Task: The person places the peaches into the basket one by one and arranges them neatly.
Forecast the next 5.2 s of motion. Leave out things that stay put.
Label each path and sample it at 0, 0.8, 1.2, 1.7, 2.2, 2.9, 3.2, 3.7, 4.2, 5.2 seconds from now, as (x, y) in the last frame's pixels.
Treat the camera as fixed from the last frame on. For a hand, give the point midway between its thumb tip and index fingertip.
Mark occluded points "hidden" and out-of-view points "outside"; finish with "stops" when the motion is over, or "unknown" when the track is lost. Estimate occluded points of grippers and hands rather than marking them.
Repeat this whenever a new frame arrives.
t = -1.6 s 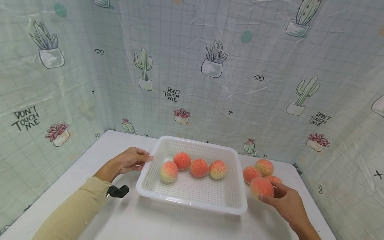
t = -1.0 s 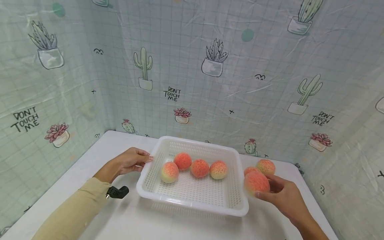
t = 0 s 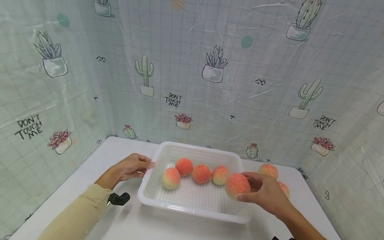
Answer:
pink-orange peach: (238, 186) (219, 184) (211, 184) (199, 184) (189, 184) (178, 185) (174, 185) (172, 185) (171, 187) (170, 190)
right hand: (238, 186) (220, 183) (209, 184) (197, 183) (186, 184) (177, 184) (174, 184) (171, 186) (170, 188) (170, 189)

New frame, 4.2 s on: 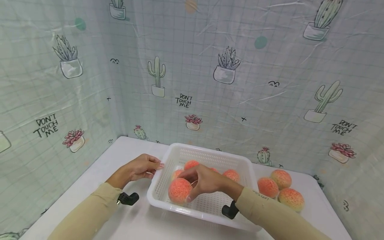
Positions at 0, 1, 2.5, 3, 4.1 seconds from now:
pink-orange peach: (180, 191) (179, 193) (184, 198) stops
right hand: (179, 191) (179, 192) (186, 197) (203, 186) (277, 166)

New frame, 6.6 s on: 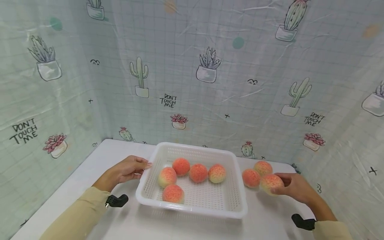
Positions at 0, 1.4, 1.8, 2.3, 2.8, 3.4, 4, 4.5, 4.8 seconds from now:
speckled yellow-pink peach: (272, 185) (249, 177) (237, 177) (224, 179) (211, 181) (198, 182) (191, 182) (188, 186) (188, 185)
right hand: (271, 183) (245, 177) (234, 177) (222, 180) (207, 182) (195, 184) (188, 185) (187, 189) (185, 188)

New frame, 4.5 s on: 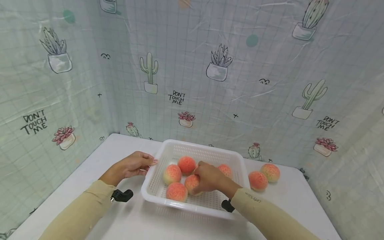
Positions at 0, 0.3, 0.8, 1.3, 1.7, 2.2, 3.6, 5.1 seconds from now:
right hand: (192, 188) (191, 187) (192, 187) (210, 170) (238, 162) (262, 170) (261, 180) (261, 175)

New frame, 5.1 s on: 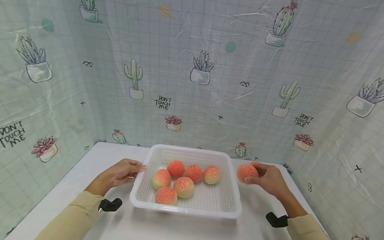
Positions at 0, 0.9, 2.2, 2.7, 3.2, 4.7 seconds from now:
orange-red peach: (247, 174) (239, 172) (223, 181) (217, 184) (212, 189) (204, 197)
right hand: (246, 172) (239, 171) (221, 180) (216, 185) (211, 188) (200, 199)

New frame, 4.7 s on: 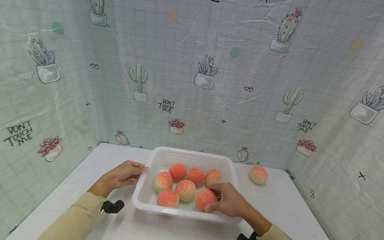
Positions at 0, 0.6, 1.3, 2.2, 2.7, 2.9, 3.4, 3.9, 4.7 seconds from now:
orange-red peach: (206, 201) (204, 201) (203, 203) (196, 204) stops
right hand: (202, 202) (202, 203) (201, 206) (208, 196) (225, 178) (231, 174) (243, 168) (254, 166) (267, 169)

